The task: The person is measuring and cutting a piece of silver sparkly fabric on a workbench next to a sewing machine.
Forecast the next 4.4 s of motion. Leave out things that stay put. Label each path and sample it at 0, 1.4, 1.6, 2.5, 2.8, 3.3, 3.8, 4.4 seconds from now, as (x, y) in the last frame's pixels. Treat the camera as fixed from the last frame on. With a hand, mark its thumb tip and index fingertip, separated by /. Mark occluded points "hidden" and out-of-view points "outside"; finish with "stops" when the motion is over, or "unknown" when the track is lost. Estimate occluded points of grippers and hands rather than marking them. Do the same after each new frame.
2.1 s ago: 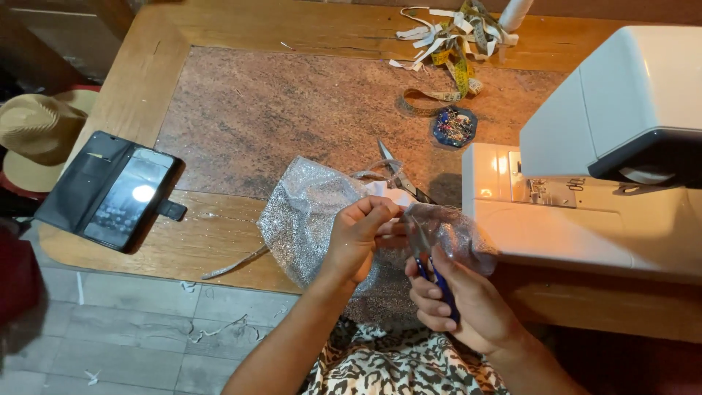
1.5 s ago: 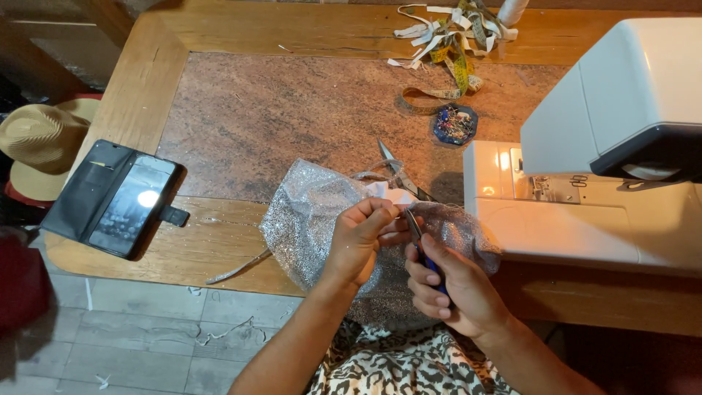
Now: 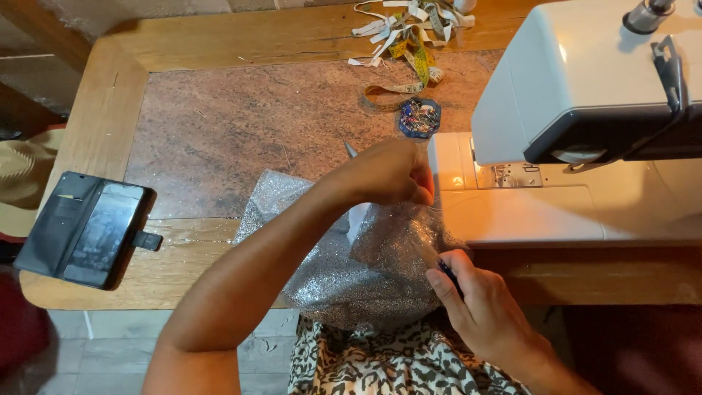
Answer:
silver sparkly fabric garment: (356, 258) (352, 258) (353, 257) (340, 255) (333, 249) (337, 249) (335, 248) (346, 263)
blue-handled thread snips: (439, 263) (426, 241) (426, 241) (481, 261) (464, 249) (468, 247) (458, 244) (470, 239)
left hand: (428, 204)/(427, 199) (418, 199)/(412, 202) (420, 191)/(416, 196) (424, 231)/(413, 230) (429, 240)/(428, 248) (433, 254)/(433, 259) (419, 249)/(415, 233) (436, 232)/(445, 199)
right hand: (433, 276)/(437, 272) (414, 248)/(425, 248) (416, 248)/(429, 252) (483, 271)/(491, 296) (466, 260)/(485, 290) (473, 258)/(490, 287) (466, 242)/(465, 281) (470, 229)/(477, 278)

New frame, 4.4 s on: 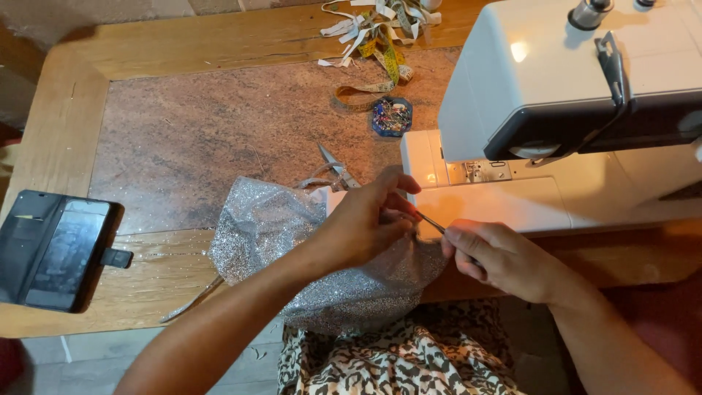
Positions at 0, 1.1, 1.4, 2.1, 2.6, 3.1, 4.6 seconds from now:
silver sparkly fabric garment: (327, 263) (333, 261) (334, 260) (333, 258) (329, 258) (329, 258) (227, 197)
blue-handled thread snips: (445, 233) (438, 217) (439, 219) (439, 225) (508, 258) (354, 206) (235, 178)
left hand: (411, 228)/(418, 194) (425, 192)/(435, 172) (430, 191)/(435, 170) (418, 188)/(425, 169) (259, 67)/(237, 71) (300, 270)/(299, 196) (218, 274)/(204, 257)
right hand: (444, 222)/(454, 270) (442, 215)/(445, 249) (440, 215)/(446, 246) (441, 225)/(451, 256) (504, 263)/(504, 268) (355, 233)/(368, 196) (264, 279)/(250, 265)

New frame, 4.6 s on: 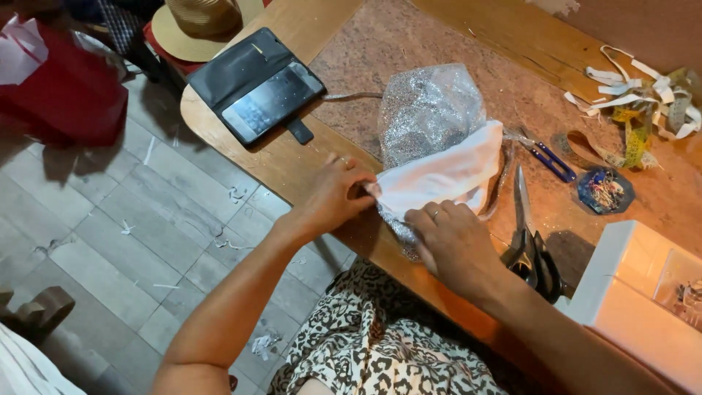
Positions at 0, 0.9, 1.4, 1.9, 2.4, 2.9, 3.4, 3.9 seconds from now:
silver sparkly fabric garment: (437, 154) (488, 158) (442, 147) (450, 135) (445, 129) (461, 115) (478, 128) (470, 122)
left hand: (374, 207)/(376, 185) (554, 183)/(519, 117) (463, 107)/(469, 107) (466, 131)/(453, 86) (465, 84)/(470, 78) (476, 59)/(485, 61) (500, 78)/(496, 55) (448, 79)/(441, 90)
right hand: (416, 241)/(413, 221) (568, 149)/(577, 136) (476, 133)/(514, 97) (507, 95)/(504, 75) (499, 90)/(501, 75) (524, 92)/(516, 80) (507, 87)/(529, 64) (510, 103)/(541, 82)

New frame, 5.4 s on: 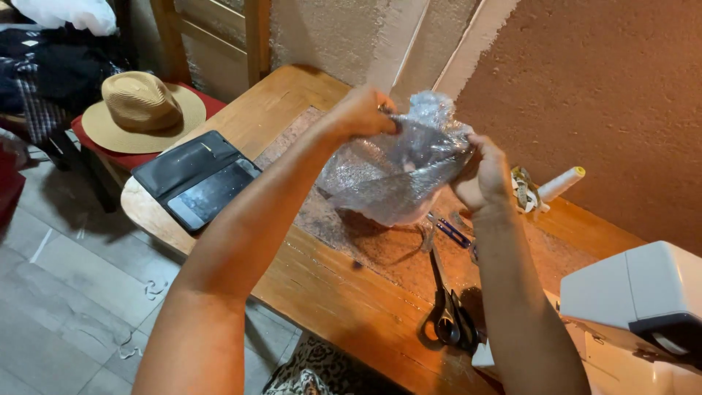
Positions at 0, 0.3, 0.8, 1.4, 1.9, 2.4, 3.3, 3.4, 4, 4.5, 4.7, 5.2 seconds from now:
silver sparkly fabric garment: (397, 165) (414, 162) (406, 190) (410, 196) (411, 198) (411, 205) (400, 227) (401, 228) (399, 231) (397, 232) (395, 234) (386, 231)
left hand: (402, 134)/(394, 123) (409, 81)/(412, 77) (402, 136)/(402, 123) (411, 167)/(419, 160) (410, 163)/(411, 156) (397, 161)/(402, 156) (419, 182)/(419, 167) (417, 191)/(422, 175) (417, 198)/(426, 194) (411, 218)/(418, 207) (400, 224)/(412, 212) (387, 220)/(408, 207)
right hand: (467, 140)/(464, 135) (458, 131)/(459, 116) (420, 162)/(420, 143) (445, 174)/(441, 156) (446, 167)/(448, 151) (464, 183)/(458, 175) (432, 182)/(430, 180) (432, 181)/(431, 181) (434, 192)/(426, 194) (426, 191)/(423, 192) (425, 196)/(422, 205) (421, 200)/(413, 204)

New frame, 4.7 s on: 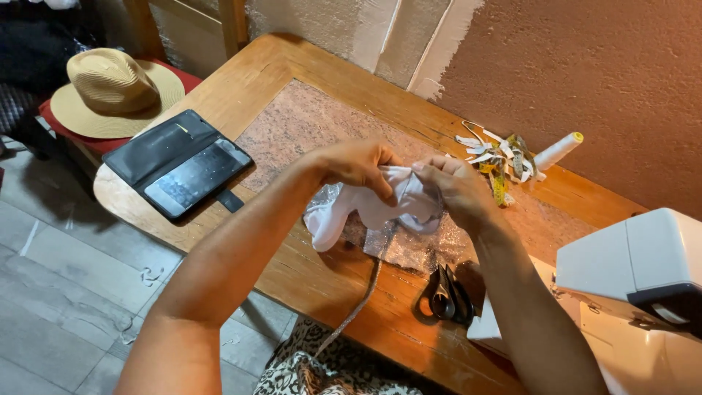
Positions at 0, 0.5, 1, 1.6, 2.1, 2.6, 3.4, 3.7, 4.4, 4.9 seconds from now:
silver sparkly fabric garment: (384, 214) (376, 210) (393, 185) (356, 159) (350, 194) (345, 191) (351, 191) (352, 194) (353, 198) (355, 205)
left hand: (389, 203)/(401, 189) (376, 199)/(398, 184) (350, 128)/(350, 126) (300, 93)/(343, 121) (306, 148)/(323, 152) (281, 160)/(304, 159) (305, 185)/(318, 183) (320, 188)/(326, 184) (321, 193)/(326, 195) (319, 196)/(326, 198)
right hand: (415, 172)/(412, 181) (411, 176)/(403, 180) (462, 161)/(455, 156) (382, 237)/(360, 232) (376, 205)/(378, 199) (355, 150)/(366, 153) (372, 151)/(381, 153) (372, 163)/(373, 147) (366, 172)/(376, 158) (374, 163)/(388, 139)

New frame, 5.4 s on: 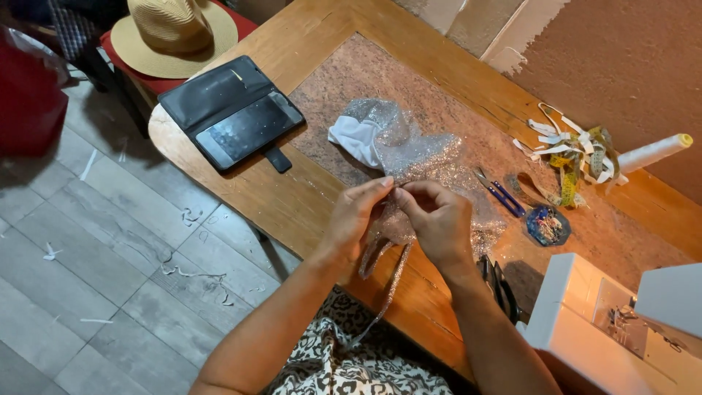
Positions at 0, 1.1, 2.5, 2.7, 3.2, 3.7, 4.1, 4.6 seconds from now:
silver sparkly fabric garment: (417, 170) (419, 179) (499, 99) (493, 94) (429, 140) (417, 145) (390, 161) (388, 164)
left hand: (393, 181)/(399, 175) (406, 161)/(364, 172) outside outside (513, 139)/(474, 71) (413, 81)/(407, 71) (416, 83)/(411, 83) (425, 100)/(419, 94)
right hand: (390, 192)/(398, 189) (434, 150)/(437, 149) outside (667, 96)/outside (508, 71)/(516, 59) (530, 53)/(546, 3) (407, 147)/(431, 124) (419, 153)/(430, 121)

